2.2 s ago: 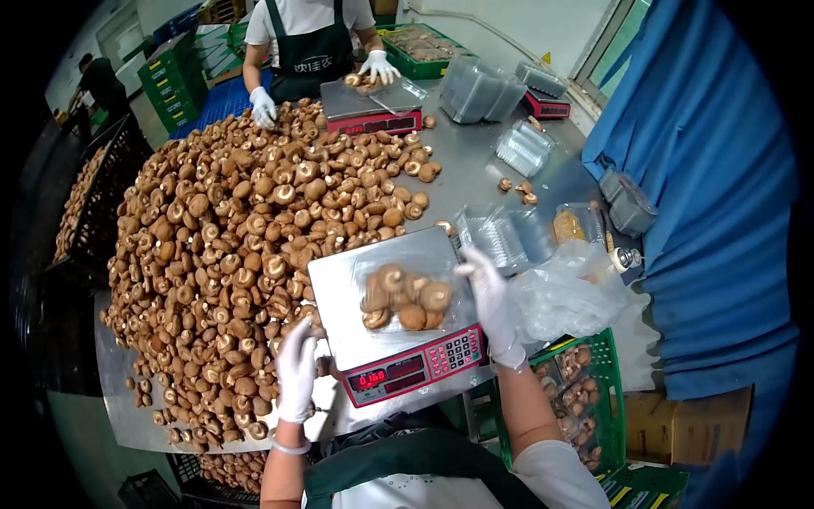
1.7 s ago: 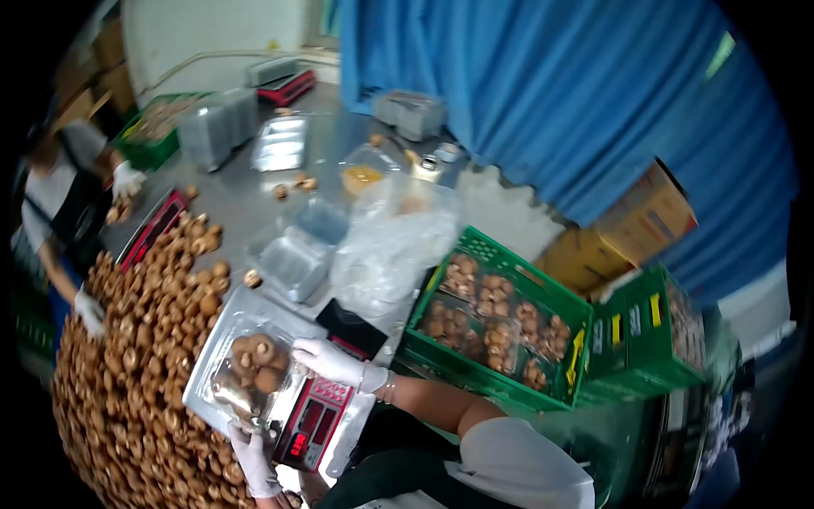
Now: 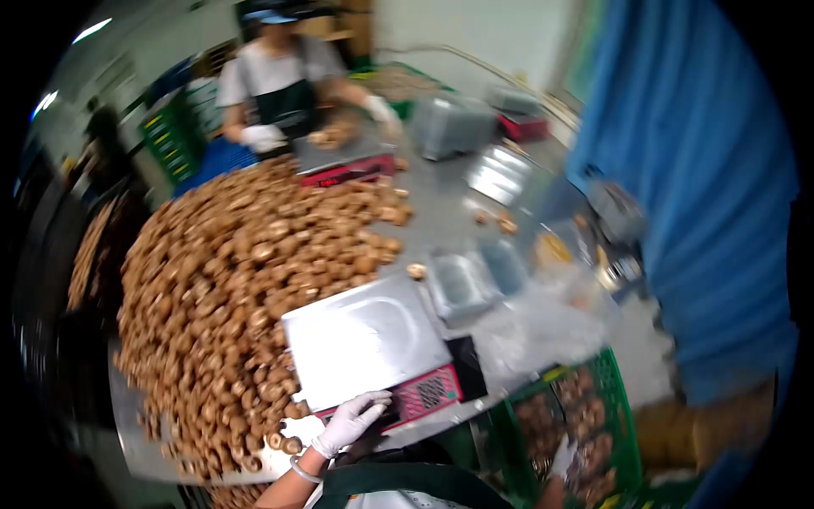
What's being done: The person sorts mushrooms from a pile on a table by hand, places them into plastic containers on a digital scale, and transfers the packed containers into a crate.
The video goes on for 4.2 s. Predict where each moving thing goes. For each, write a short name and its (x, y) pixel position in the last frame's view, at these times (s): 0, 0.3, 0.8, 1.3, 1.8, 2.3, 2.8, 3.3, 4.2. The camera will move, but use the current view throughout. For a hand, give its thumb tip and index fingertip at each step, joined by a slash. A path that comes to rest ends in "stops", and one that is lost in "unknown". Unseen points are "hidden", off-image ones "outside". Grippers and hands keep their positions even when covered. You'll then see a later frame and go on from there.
open clear plastic clamshell container: (473, 277) (473, 277) (482, 269) (490, 260) (366, 331) (357, 331) stops
round brown mushroom: hidden hidden hidden hidden hidden (201, 443) (177, 454) (179, 455) hidden
large brown mushroom: hidden hidden hidden hidden hidden hidden (175, 411) (181, 435) (179, 447)
left hand: (382, 407)/(389, 397) (323, 416)/(328, 406) (282, 447)/(285, 435) (285, 454)/(289, 444) (263, 457)/(261, 448) (196, 445)/(197, 431) (168, 454)/(172, 440) (173, 453)/(181, 442) (165, 446)/(159, 428)
right hand: (565, 436)/(576, 437) (501, 344)/(520, 322) (430, 295)/(435, 274) (511, 254)/(510, 253) (381, 392)/(373, 375) (198, 429)/(195, 420) (170, 408)/(174, 402) (176, 438)/(178, 431) (176, 438)/(176, 434)

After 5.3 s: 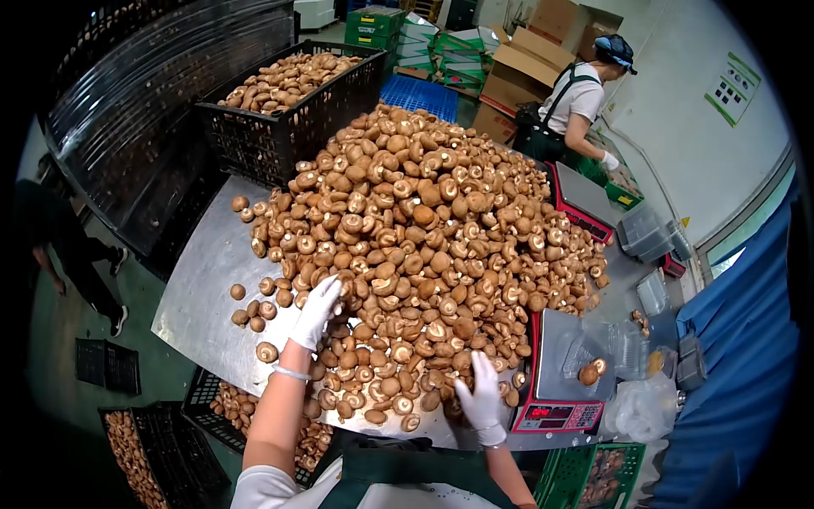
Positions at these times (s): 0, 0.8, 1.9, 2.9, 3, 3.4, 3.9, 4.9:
left hand: (339, 283)/(345, 281) (209, 389)/(208, 379) (351, 403)/(346, 372) (331, 359)/(313, 326) (334, 359)/(313, 328) (350, 394)/(337, 366) (362, 420)/(357, 391) (362, 439)/(362, 417)
right hand: (455, 383)/(474, 356) (432, 388)/(454, 361) (368, 401)/(357, 374) (340, 372)/(331, 341) (346, 385)/(339, 358) (427, 367)/(441, 336) (379, 428)/(375, 395) (427, 398)/(420, 390)

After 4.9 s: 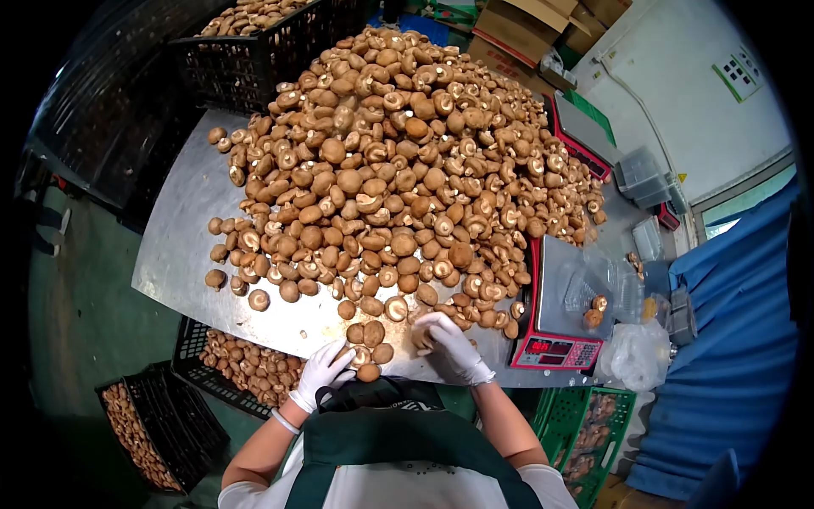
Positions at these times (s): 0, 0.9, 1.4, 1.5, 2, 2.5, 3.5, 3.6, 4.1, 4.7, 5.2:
handful of brown mushrooms: hidden hidden hidden hidden hidden hidden (444, 329) (452, 329) (593, 324) (582, 301) (582, 301)
brown mushroom with white underside: hidden hidden hidden hidden (389, 350) (389, 350) (387, 328) (398, 324) (555, 303) hidden hidden
left hand: (354, 377)/(353, 352) (357, 367)/(353, 319) (278, 335)/(263, 310) (326, 318)/(320, 292) (351, 332)/(358, 309) (367, 365)/(365, 362) (373, 327)/(389, 311) (383, 322)/(397, 304) (550, 307)/(544, 283) (545, 349)/(553, 333) (486, 375)/(491, 362)
right hand: (424, 327)/(416, 319) (368, 348)/(362, 317) (381, 255)/(383, 239) (395, 241)/(403, 218) (413, 297)/(412, 275) (393, 313)/(411, 298) (444, 312)/(431, 308) (477, 304)/(445, 306) (616, 330)/(598, 308) (632, 308)/(630, 305) (605, 301)/(613, 294)

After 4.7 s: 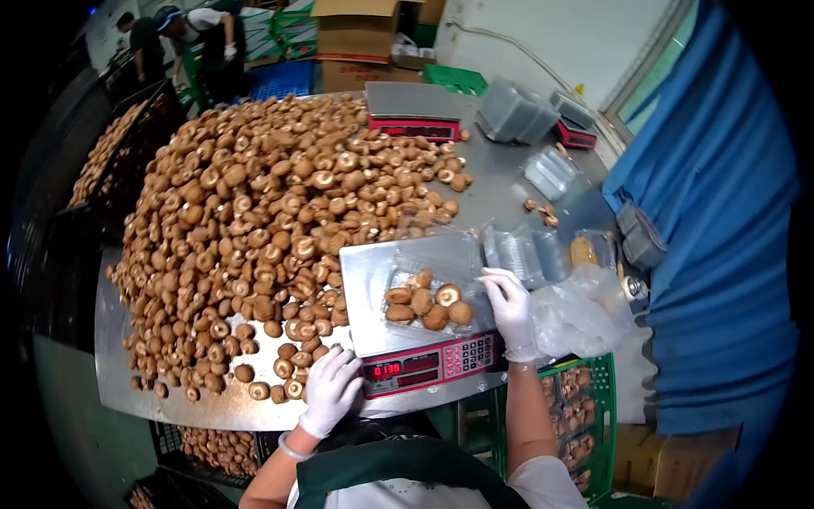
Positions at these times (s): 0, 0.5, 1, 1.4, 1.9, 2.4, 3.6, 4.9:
small brown mushroom: hidden (310, 391) (220, 430) hidden hidden hidden hidden hidden
few brown shiitake mushrooms: hidden hidden hidden hidden hidden hidden (248, 325) (417, 286)
left hand: (361, 380)/(360, 361) (338, 414)/(336, 400) (210, 419)/(226, 416) (214, 415)/(205, 398) (243, 406)/(239, 400) (227, 338)/(223, 323) (248, 336)/(239, 320) (415, 289)/(410, 258)
right hand: (488, 284)/(485, 281) (441, 292)/(454, 278) (302, 384)/(303, 359) (269, 411)/(258, 366) (264, 342)/(253, 312) (262, 302)/(254, 279) (258, 337)/(259, 319) (428, 308)/(435, 272)

